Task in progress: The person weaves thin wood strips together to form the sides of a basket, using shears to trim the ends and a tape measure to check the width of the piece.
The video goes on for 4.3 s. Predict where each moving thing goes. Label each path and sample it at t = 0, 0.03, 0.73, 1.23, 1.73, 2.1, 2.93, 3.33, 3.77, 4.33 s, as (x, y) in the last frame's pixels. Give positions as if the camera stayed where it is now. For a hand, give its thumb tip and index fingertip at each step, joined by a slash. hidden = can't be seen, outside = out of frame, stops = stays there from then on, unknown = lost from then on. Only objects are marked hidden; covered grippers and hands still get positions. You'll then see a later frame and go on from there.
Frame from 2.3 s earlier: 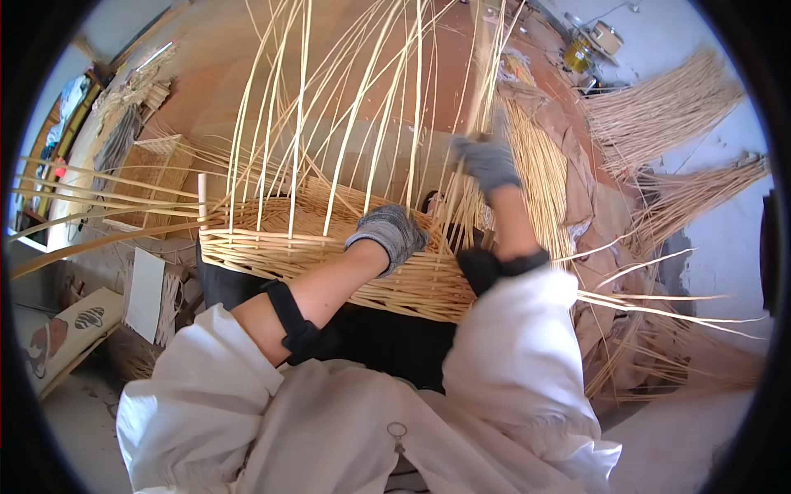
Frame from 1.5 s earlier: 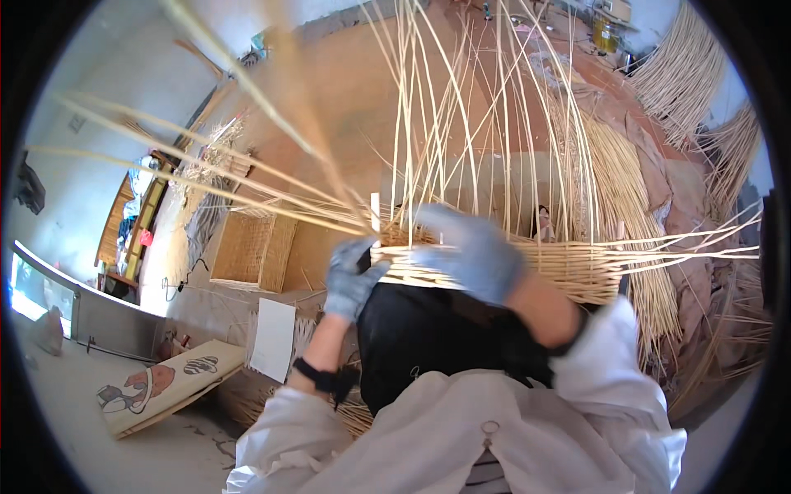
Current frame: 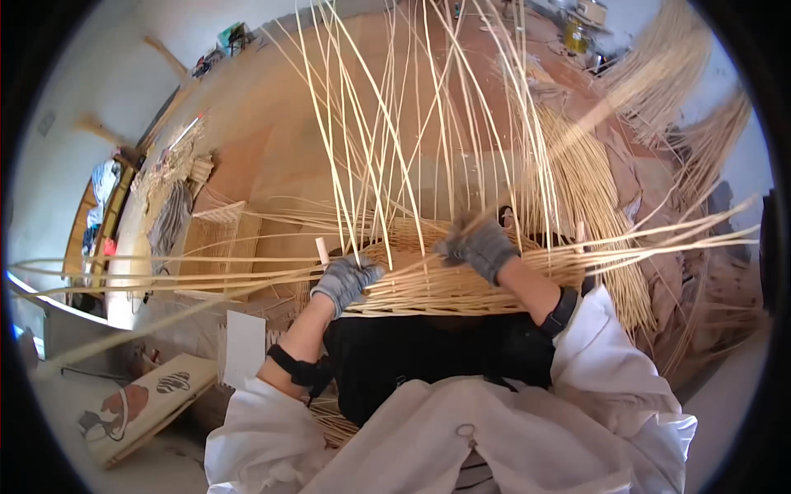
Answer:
partly woven wicker basket: (445, 278) (444, 275) (432, 276) (435, 281) (442, 271) (445, 280) (456, 279) (458, 284) (474, 279) (456, 273)
left hand: (386, 264)/(379, 269) (382, 266)/(377, 272) (374, 261)/(371, 275) (392, 253)/(369, 266) (456, 263)/(437, 269) (455, 261)/(436, 264) (505, 257)/(484, 264) (498, 257)/(476, 266) (526, 243)/(478, 233) (557, 244)/(537, 249)
right hand: (442, 248)/(447, 242) (437, 246)/(445, 239) (374, 159)/(381, 147) (451, 253)/(456, 253) (525, 211)/(536, 232) (535, 197)/(533, 192) (543, 184)/(544, 178) (601, 162)/(604, 148) (619, 222)/(622, 207) (578, 204)/(584, 199)

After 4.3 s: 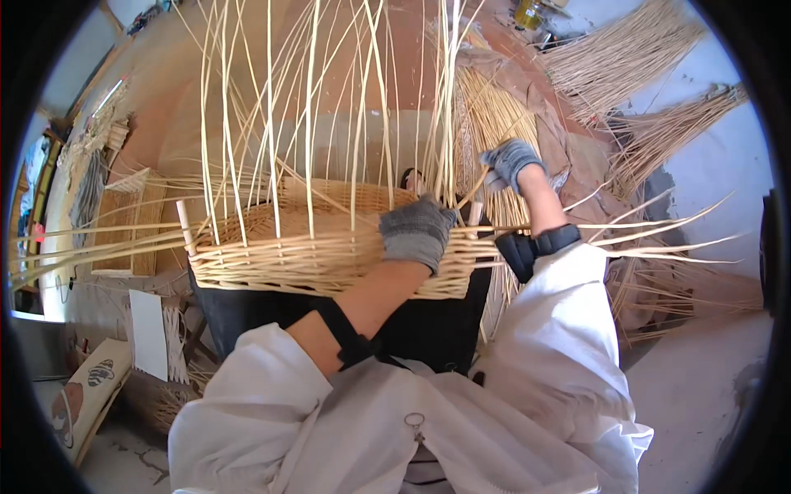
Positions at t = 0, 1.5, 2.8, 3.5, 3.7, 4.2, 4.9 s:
partly woven wicker basket: (334, 245) (295, 242) (336, 243) (342, 244) (335, 240) (320, 245) (326, 241)
left hand: (455, 215)/(431, 219) (205, 163)/(232, 157) (237, 237)/(225, 226) (241, 222)/(234, 227) (242, 214)/(230, 214) (281, 232)/(271, 235) (281, 218)/(270, 226)
right hand: (490, 172)/(498, 166) (301, 203)/(293, 212) (271, 147)/(273, 136) (248, 214)/(251, 221) (313, 195)/(312, 207) (271, 114)/(287, 88) (257, 135)/(272, 127)

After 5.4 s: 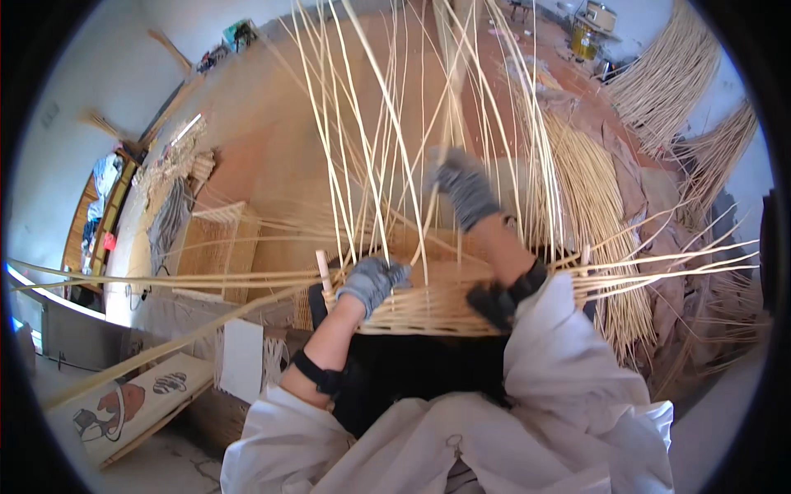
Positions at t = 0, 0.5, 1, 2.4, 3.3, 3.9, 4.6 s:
partly woven wicker basket: (447, 284) (456, 297) (445, 297) (455, 293) (450, 292) (448, 283) (433, 296)
left hand: (408, 269)/(400, 277) (430, 260)/(391, 258) (479, 273)/(459, 276) (534, 257)/(507, 269) (526, 334)/(552, 284) (366, 287)/(342, 271) (371, 292)/(351, 274)
right hand: (422, 175)/(425, 153) (480, 247)/(484, 254) (513, 183)/(513, 176) (534, 161)/(545, 116) (624, 261)/(622, 264) (364, 208)/(361, 204) (473, 257)/(467, 265)

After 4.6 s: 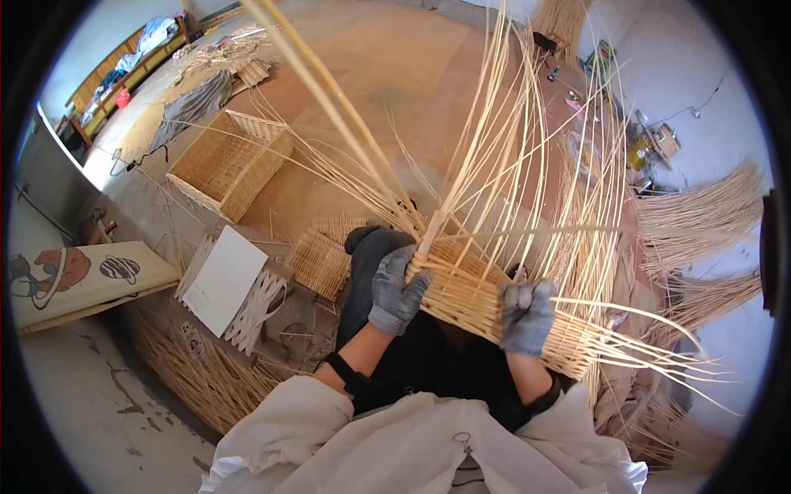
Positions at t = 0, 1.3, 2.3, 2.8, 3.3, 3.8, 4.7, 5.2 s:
partly woven wicker basket: (494, 303) (488, 301) (481, 309) (514, 313) (485, 309) (498, 307) (492, 307) (513, 308)
left hand: (428, 274)/(415, 249) (447, 273)/(433, 265) (501, 287)/(478, 281) (522, 243)/(505, 212) (541, 299)/(521, 290) (576, 316)/(568, 288) (571, 359)/(573, 329) (543, 297)/(543, 294)
right hand: (548, 285)/(539, 288) (495, 245)/(494, 243) (544, 221)/(552, 205) (590, 300)/(589, 292) (597, 253)/(601, 243) (620, 312)/(625, 308) (628, 375)/(626, 371) (572, 353)/(578, 326)

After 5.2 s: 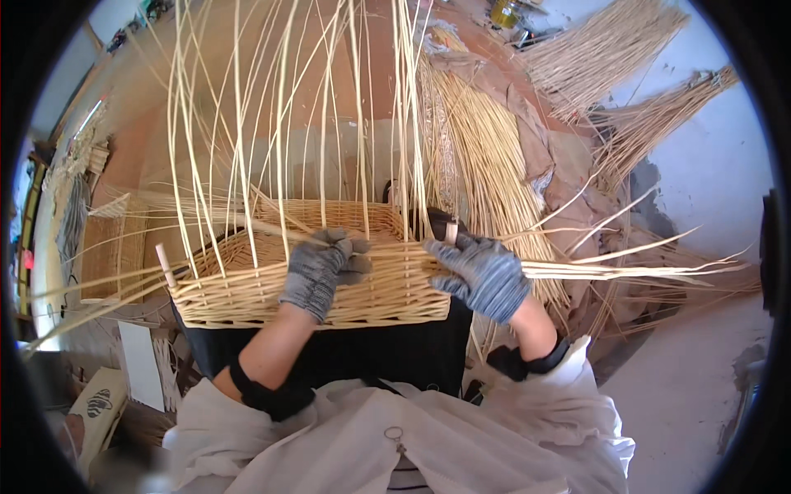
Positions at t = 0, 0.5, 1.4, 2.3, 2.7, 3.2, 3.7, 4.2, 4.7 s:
partly woven wicker basket: (315, 269) (307, 273) (292, 279) (307, 268) (319, 262) (306, 269) (308, 279) (306, 274) (308, 281)
left hand: (353, 233)/(354, 229) (333, 295)/(327, 263) (198, 265)/(192, 249) (197, 267)/(192, 264) (214, 251)/(217, 246) (267, 266)/(255, 257) (274, 236)/(253, 246) (333, 241)/(316, 244) (329, 223)/(290, 211)
right hand: (434, 281)/(433, 240) (430, 248)/(452, 219) (245, 241)/(243, 237) (292, 224)/(291, 230) (198, 247)/(210, 249) (278, 184)/(275, 167) (334, 232)/(355, 192) (346, 127)/(350, 110) (444, 195)/(448, 189)

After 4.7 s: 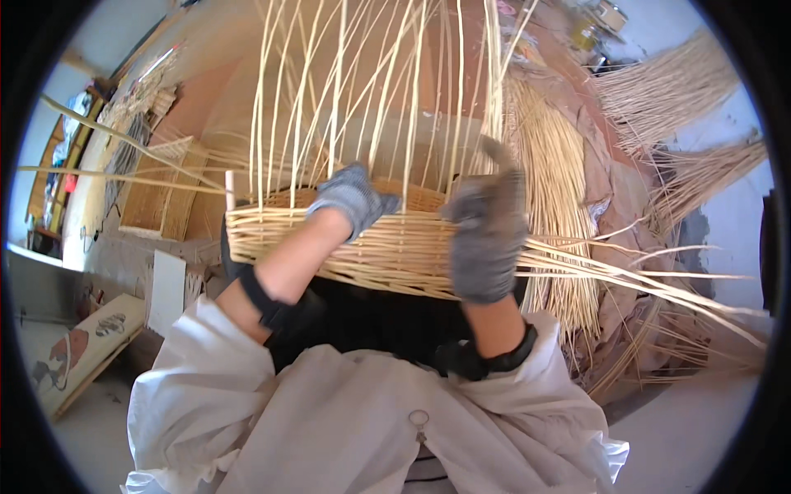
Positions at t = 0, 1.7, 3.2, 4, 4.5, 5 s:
partly woven wicker basket: (371, 241) (346, 230) (355, 224) (352, 234) (366, 235) (355, 235)
left hand: (403, 190)/(365, 173) (271, 196)/(281, 199) (346, 227)/(315, 175) (311, 175)/(309, 191) (365, 150)/(361, 127) (411, 238)/(399, 191)
right hand: (516, 186)/(520, 182) (199, 148)/(198, 147) (318, 129)/(329, 114) (352, 150)/(347, 153) (412, 185)/(410, 186) (461, 175)/(458, 165)

